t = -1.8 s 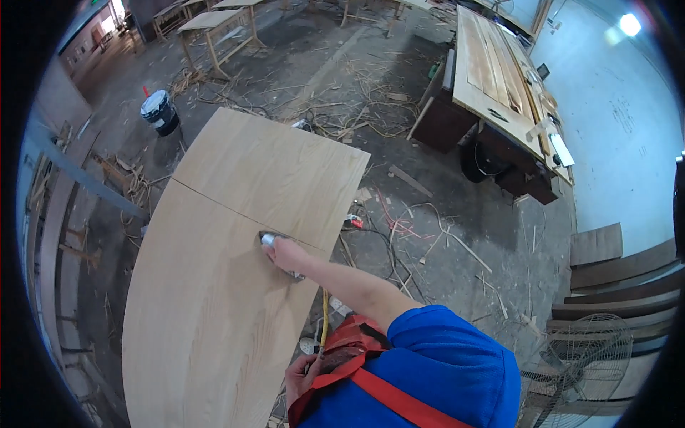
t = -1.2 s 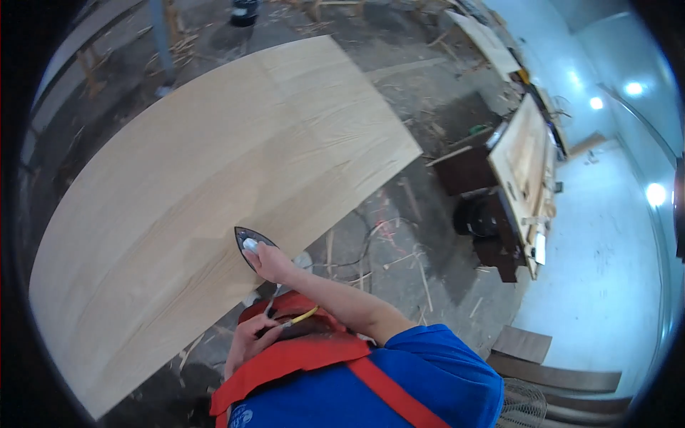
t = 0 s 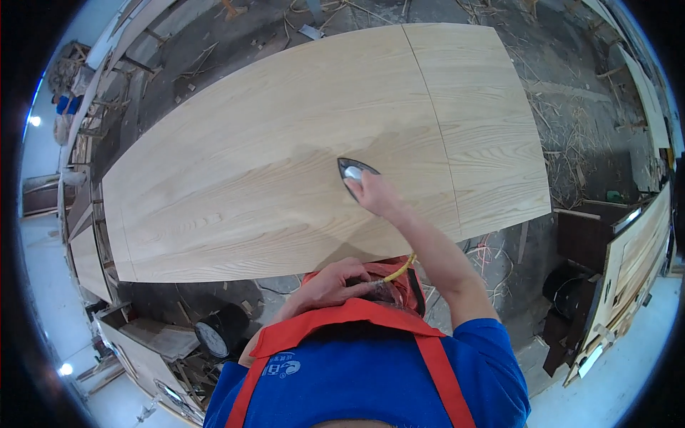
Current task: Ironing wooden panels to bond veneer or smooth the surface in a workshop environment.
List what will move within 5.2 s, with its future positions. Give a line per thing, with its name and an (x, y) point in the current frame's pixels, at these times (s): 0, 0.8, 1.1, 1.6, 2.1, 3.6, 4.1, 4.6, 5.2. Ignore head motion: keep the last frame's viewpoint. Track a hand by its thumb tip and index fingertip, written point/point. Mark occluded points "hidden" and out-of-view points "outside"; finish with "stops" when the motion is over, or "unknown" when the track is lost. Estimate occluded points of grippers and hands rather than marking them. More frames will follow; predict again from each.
red and white corded electric iron: (360, 179) (306, 152) (369, 131) (363, 109) (403, 87) (276, 77) (378, 41) (241, 89) (281, 88)
left hand: (368, 289)/(367, 284) (340, 261)/(342, 259) (298, 183)/(287, 169) (285, 145)/(266, 129) (285, 145)/(268, 129) (283, 150)/(265, 132) (290, 147)/(271, 134) (276, 150)/(259, 136) unknown
right hand: (354, 177)/(369, 182) (295, 153)/(313, 160) (364, 119)/(378, 130) (358, 91)/(370, 109) (400, 67)/(411, 85) (259, 61)/(271, 65) (373, 17)/(378, 36) (224, 77)/(242, 80) (278, 61)/(288, 69)

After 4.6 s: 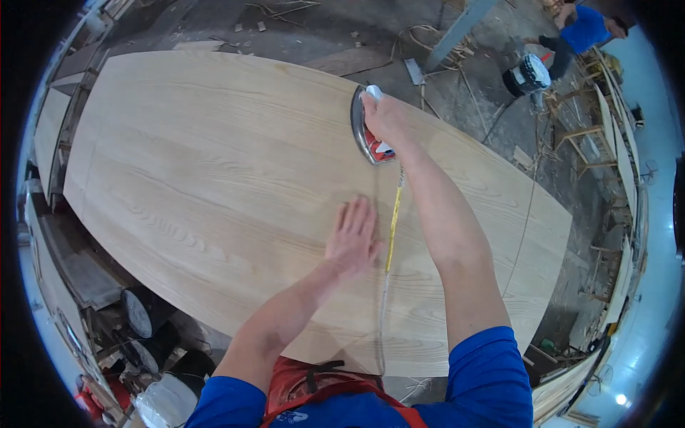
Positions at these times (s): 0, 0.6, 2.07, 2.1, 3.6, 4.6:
red and white corded electric iron: (371, 125) (408, 158) (306, 176) (297, 177) (443, 276) (462, 284)
right hand: (367, 93)/(376, 111) (432, 131)/(429, 144) (312, 161)/(317, 176) (298, 161)/(307, 175) (454, 263)/(444, 276) (471, 270)/(469, 280)

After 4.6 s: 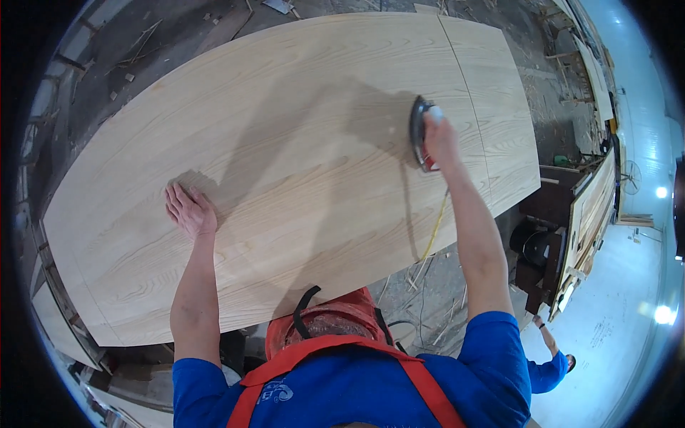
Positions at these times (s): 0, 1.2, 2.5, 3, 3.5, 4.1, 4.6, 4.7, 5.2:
red and white corded electric iron: (426, 134) (448, 163) (453, 169) (292, 269) (464, 188) (298, 274) (457, 223) (471, 213) (349, 275)
right hand: (424, 116)/(431, 127) (457, 142)/(448, 160) (475, 154)/(466, 175) (285, 276)/(301, 269) (477, 172)/(468, 190) (291, 282)/(306, 277) (464, 207)/(456, 223) (487, 199)/(474, 217) (347, 277)/(355, 279)

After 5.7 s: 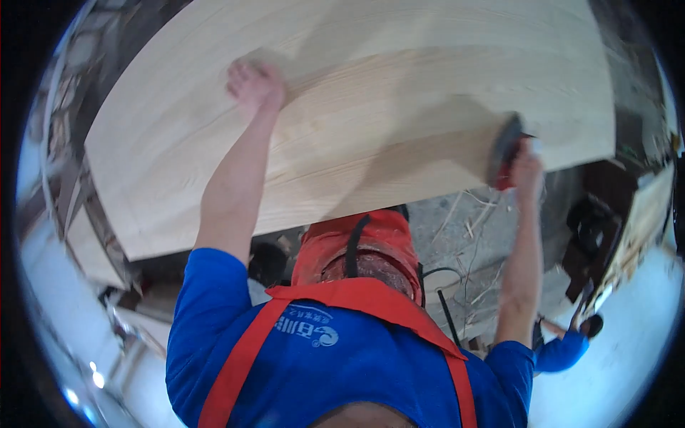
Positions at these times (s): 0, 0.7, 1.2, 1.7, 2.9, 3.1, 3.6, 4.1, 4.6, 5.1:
red and white corded electric iron: (511, 153) (386, 156) (262, 194) (481, 110) (467, 118) (404, 127) (239, 185) (432, 72) (213, 133) (281, 71)
left hand: (264, 65)/(239, 61) (244, 95)/(226, 86) (211, 201)/(193, 200) (216, 197)/(197, 198) (219, 196)/(201, 195) (218, 199)/(201, 196) (193, 191)/(178, 191) (193, 192)/(177, 192) (196, 197)/(179, 194) (181, 130)/(163, 126)
right hand: (519, 143)/(517, 146) (390, 147)/(395, 154) (253, 205)/(273, 195) (494, 83)/(485, 103) (490, 87)/(477, 115) (407, 100)/(403, 113) (226, 183)/(243, 175) (443, 38)/(437, 61) (202, 130)/(220, 135) (271, 56)/(288, 66)

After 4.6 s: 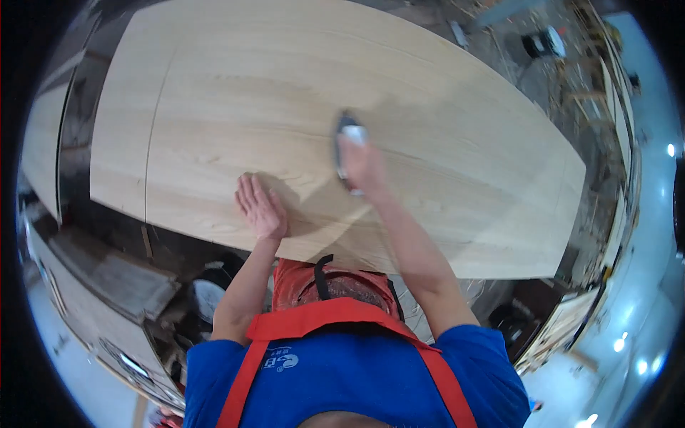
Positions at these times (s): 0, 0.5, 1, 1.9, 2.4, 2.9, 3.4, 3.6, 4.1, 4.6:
red and white corded electric iron: (351, 151) (438, 152) (460, 144) (512, 138) (359, 52) (494, 89) (502, 90) (429, 42) (324, 25) (500, 108)
left hand: (271, 193)/(252, 177) (306, 115)/(290, 93) (322, 110)/(309, 87) (318, 110)/(304, 89) (316, 111)/(303, 90) (309, 111)/(298, 89) (320, 114)/(305, 91) (321, 115)/(303, 93) (316, 113)/(302, 91) (304, 101)/(291, 83)
right hand: (348, 141)/(351, 155) (446, 139)/(439, 149) (474, 133)/(466, 144) (527, 122)/(515, 132) (352, 32)/(354, 43) (501, 77)/(501, 76) (512, 71)/(501, 85) (441, 21)/(438, 34) (317, 2)/(323, 15) (506, 85)/(496, 94)

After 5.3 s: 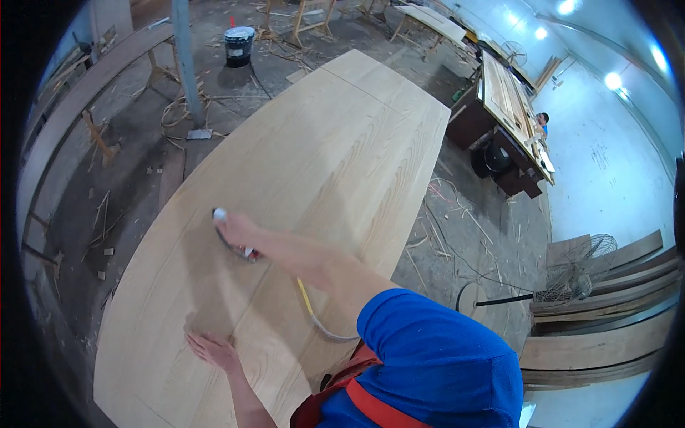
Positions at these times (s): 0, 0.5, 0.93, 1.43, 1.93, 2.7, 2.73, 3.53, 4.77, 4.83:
red and white corded electric iron: (234, 233) (203, 320) (277, 215) (302, 243) (284, 341) (299, 298) (295, 309) (359, 208) (383, 214) (379, 223)
left hand: (204, 336)/(187, 335) (188, 374)/(174, 376) (186, 378)/(172, 380) (188, 373)/(174, 377) (195, 370)/(178, 373) (195, 374)/(179, 378) (195, 373)/(179, 377) (193, 374)/(177, 378) (197, 373)/(176, 375) (198, 370)/(178, 371)
right hand: (214, 222)/(228, 234) (188, 332)/(200, 330) (261, 208)/(267, 216) (290, 226)/(301, 241) (280, 345)/(290, 335) (293, 281)/(307, 285) (284, 304)/(297, 304) (355, 182)/(363, 202) (383, 190)/(384, 213) (381, 200)/(385, 221)

